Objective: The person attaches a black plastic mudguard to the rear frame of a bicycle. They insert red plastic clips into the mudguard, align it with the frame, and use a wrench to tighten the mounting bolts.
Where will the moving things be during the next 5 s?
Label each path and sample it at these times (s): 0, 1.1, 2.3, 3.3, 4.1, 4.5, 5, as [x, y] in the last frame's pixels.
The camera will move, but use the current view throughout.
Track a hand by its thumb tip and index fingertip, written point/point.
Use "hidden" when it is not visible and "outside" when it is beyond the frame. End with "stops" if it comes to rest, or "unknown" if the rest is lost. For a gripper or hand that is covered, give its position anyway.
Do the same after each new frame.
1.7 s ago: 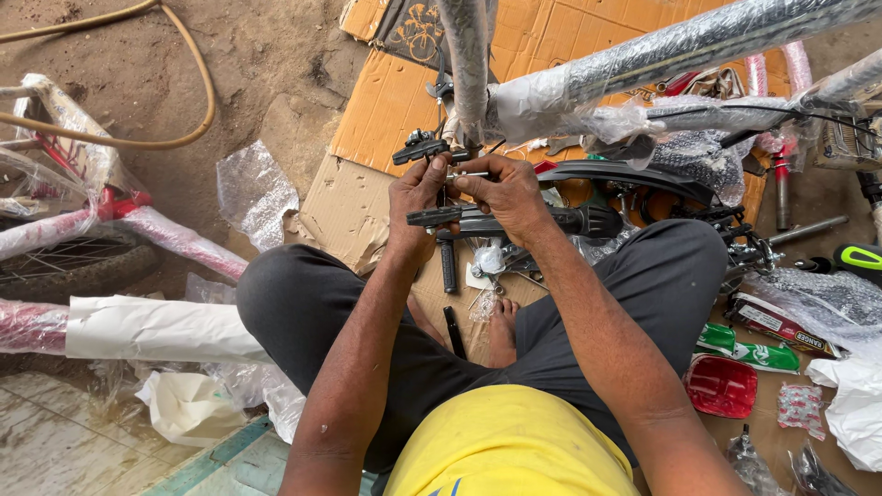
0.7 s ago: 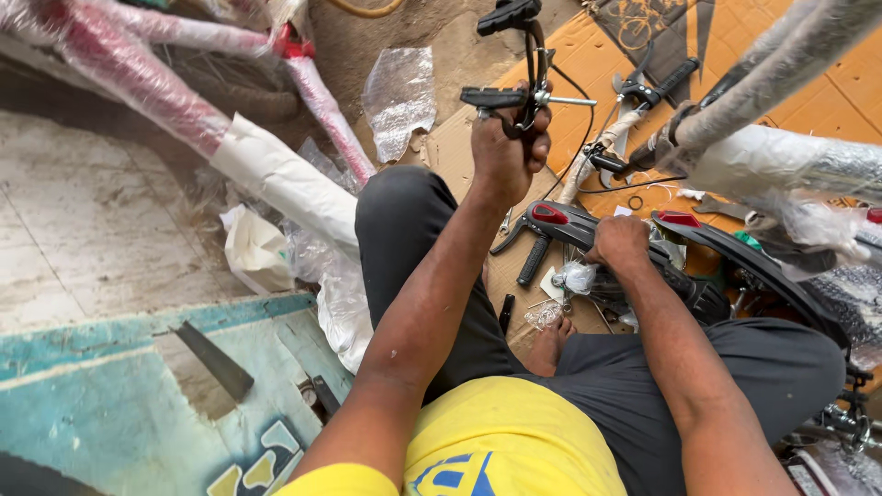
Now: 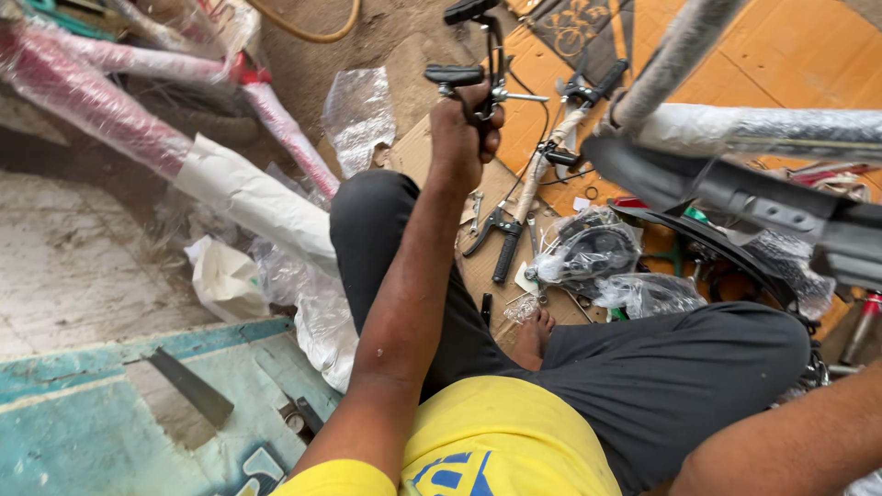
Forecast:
black plastic mudguard with red clips: [806, 227] [683, 143] [683, 217] [617, 244] [635, 247] [629, 256] [641, 241]
black brake caliper: [480, 66] [469, 59] [528, 52] [572, 93] [608, 93] [622, 148] [607, 142]
left hand: [481, 81]/[488, 101] [462, 112]/[483, 116] [473, 81]/[509, 50] [500, 94]/[547, 82] [545, 98]/[587, 97] [573, 119]/[608, 130] [552, 150]/[570, 146]
right hand: [793, 229]/[829, 207] [742, 176]/[774, 111] [674, 243]/[709, 200] [587, 166]/[590, 185] [601, 156]/[601, 181] [606, 154]/[601, 154] [602, 150]/[605, 162]

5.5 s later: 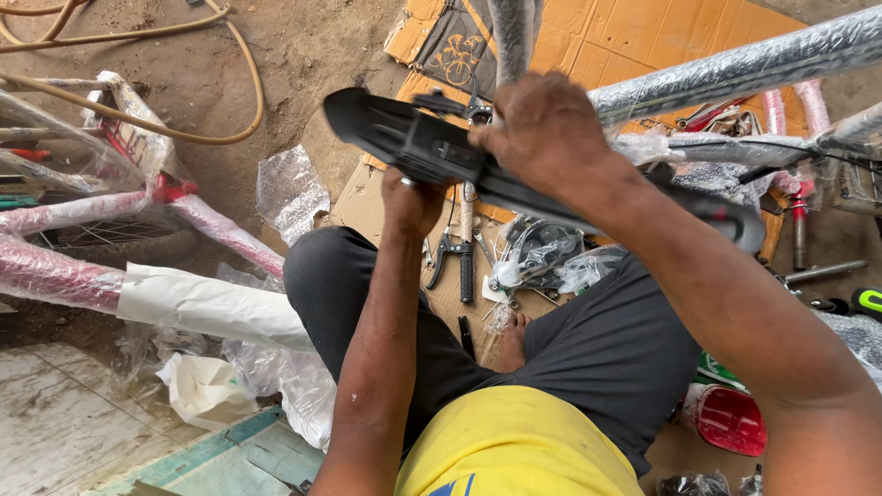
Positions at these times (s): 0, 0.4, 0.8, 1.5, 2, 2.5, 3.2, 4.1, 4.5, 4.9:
black plastic mudguard with red clips: [531, 186] [397, 58] outside [402, 15] outside [567, 71] [566, 90] [583, 90] [590, 97] [565, 88]
black brake caliper: [434, 117] [299, 125] [334, 20] outside outside [411, 37] [434, 74] [463, 72] [493, 71] [463, 40]
left hand: [418, 152]/[430, 141] [322, 126]/[325, 119] [359, 43]/[365, 35] [380, 26]/[399, 20] outside [413, 41]/[427, 49] [441, 74]/[461, 77] [470, 80]/[487, 82] [494, 81]/[497, 67] [474, 74]/[475, 72]
right hand: [471, 140]/[507, 119] [681, 54]/[688, 69] [551, 61]/[553, 67] outside outside [713, 57]/[663, 61] [528, 130]/[533, 145] [432, 81]/[462, 31] [476, 152]/[482, 143] [437, 95]/[467, 44]

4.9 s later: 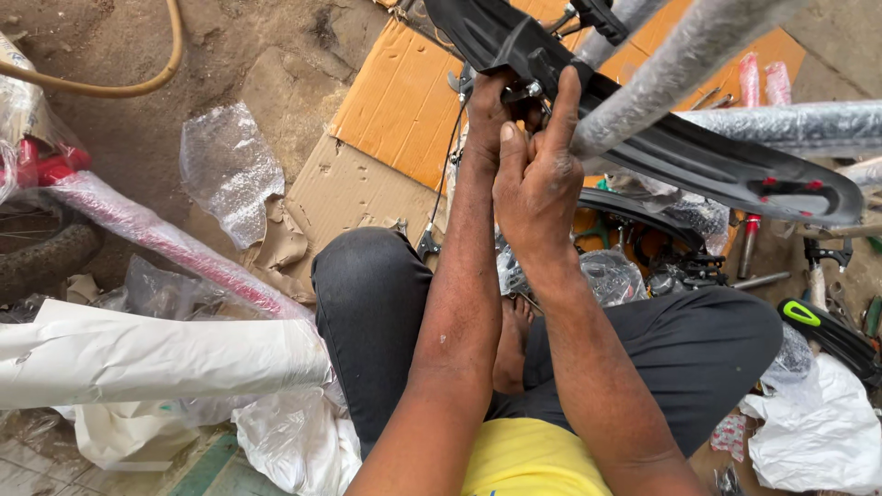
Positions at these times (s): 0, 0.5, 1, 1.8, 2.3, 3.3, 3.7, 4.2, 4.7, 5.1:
black plastic mudguard with red clips: [648, 135] [664, 138] [661, 130] [648, 110] [696, 128] [660, 96] [670, 111] [685, 124] [677, 120] [643, 107]
black brake caliper: [551, 58] [567, 61] [565, 67] [509, 111] [533, 58] [502, 110] [517, 111] [538, 112] [503, 93] [473, 85]
left hand: [533, 87]/[532, 82] [529, 79]/[542, 86] [525, 92]/[540, 88] [476, 91]/[488, 86] [484, 150]/[444, 134] [511, 57]/[528, 20] [521, 71]/[542, 25] [534, 52]/[531, 14] [521, 119]/[518, 102] [483, 104]/[492, 90]
right hand: [514, 133]/[581, 84] [513, 158]/[580, 106] [546, 211]/[549, 195] [625, 153]/[636, 157] [621, 144]/[622, 134] [661, 111]/[641, 134] [665, 131]/[654, 141] [644, 136]/[625, 171] [672, 127]/[646, 165] [673, 121]/[640, 157]

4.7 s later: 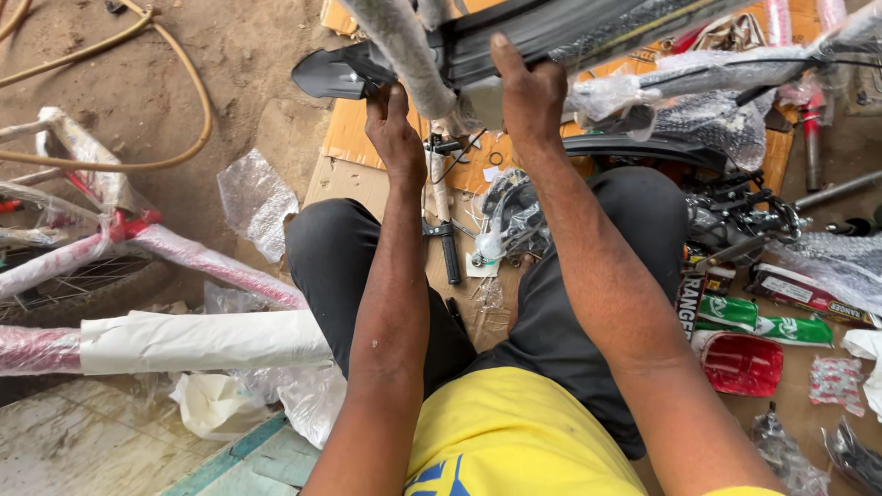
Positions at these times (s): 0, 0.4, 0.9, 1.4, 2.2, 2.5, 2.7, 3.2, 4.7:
black plastic mudguard with red clips: [524, 34] [493, 36] [499, 37] [504, 37] [492, 26] [497, 24] [507, 21] [512, 31] [538, 26]
black brake caliper: [372, 72] [353, 75] [365, 68] [397, 76] [391, 58] hidden hidden hidden [411, 88]
left hand: [397, 87]/[397, 75] [372, 88]/[379, 74] [397, 80]/[395, 72] [396, 99]/[353, 104] [405, 48]/[391, 60] [390, 13]/[398, 40] [412, 2]/[421, 32] unknown
right hand: [496, 41]/[498, 85] [482, 35]/[489, 80] [489, 42]/[498, 77] [523, 23]/[544, 63] [523, 28]/[544, 65] [537, 36]/[540, 57] [534, 33]/[544, 61] [534, 47]/[547, 78] [463, 152]/[464, 152]

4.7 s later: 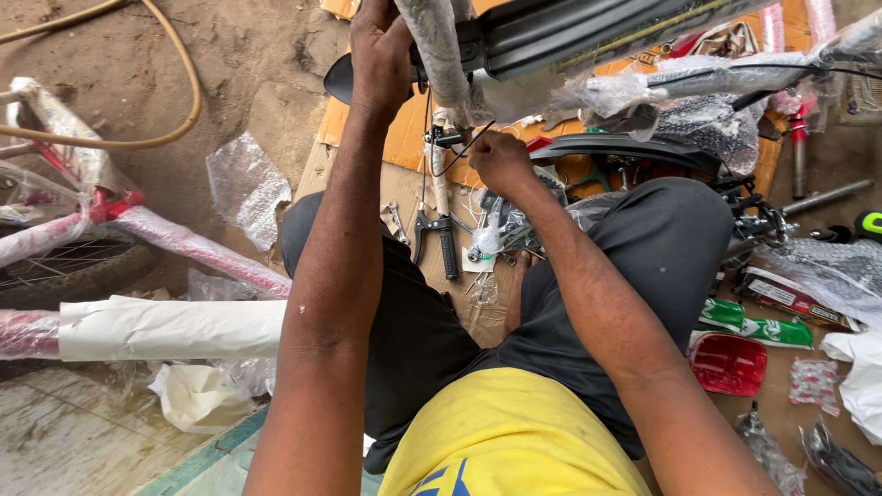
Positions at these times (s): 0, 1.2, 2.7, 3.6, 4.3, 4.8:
black plastic mudguard with red clips: [558, 30] [552, 2] [561, 6] [534, 28] [538, 23] [560, 12]
black brake caliper: [425, 85] [414, 69] [410, 68] [406, 75] [411, 69] [410, 68]
left hand: [412, 12]/outside [408, 20]/outside [407, 24]/outside stops
right hand: [470, 152]/[471, 152] [489, 74]/[486, 69] [480, 184]/[471, 169] [471, 204]/[464, 191] [473, 172]/[468, 163] [486, 161]/[484, 152]

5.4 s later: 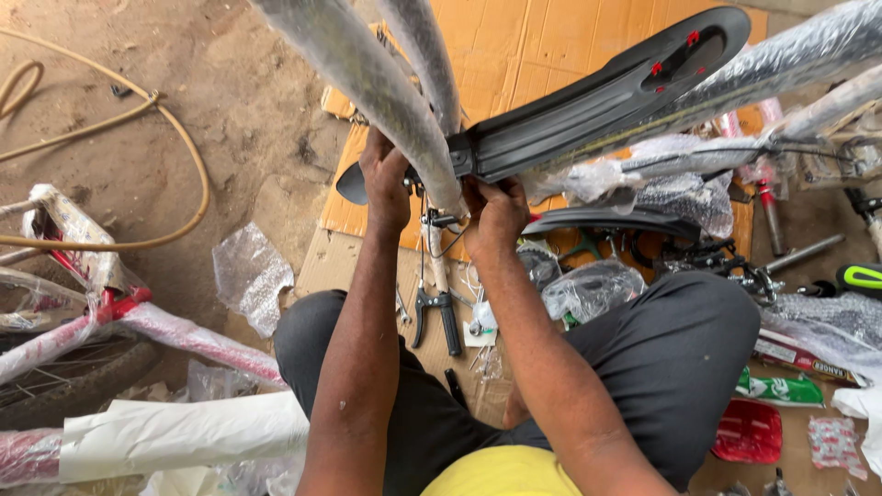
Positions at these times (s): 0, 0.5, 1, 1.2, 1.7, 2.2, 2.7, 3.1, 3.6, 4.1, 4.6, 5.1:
black plastic mudguard with red clips: [558, 121] [555, 120] [555, 115] [556, 121] [554, 131] [559, 130] [556, 124] [558, 123] [552, 122] [554, 119] [542, 131] [552, 129]
left hand: [408, 145]/[412, 119] [409, 145]/[411, 116] [407, 142]/[412, 114] [408, 142]/[412, 114] [408, 147]/[411, 114] [410, 144]/[414, 114] [409, 142]/[408, 106] [408, 143]/[414, 115] [407, 141]/[417, 117] [405, 142]/[413, 116] [409, 144]/[407, 102] [414, 145]/[419, 107]
right hand: [481, 180]/[494, 166] [476, 177]/[486, 159] [465, 176]/[460, 181] [466, 178]/[463, 180] [500, 221]/[492, 214] [492, 220]/[482, 202] [479, 178]/[474, 180] [478, 172]/[476, 177] [478, 171]/[472, 169] [470, 172]/[464, 174] [475, 171]/[465, 176] [480, 165]/[476, 179]

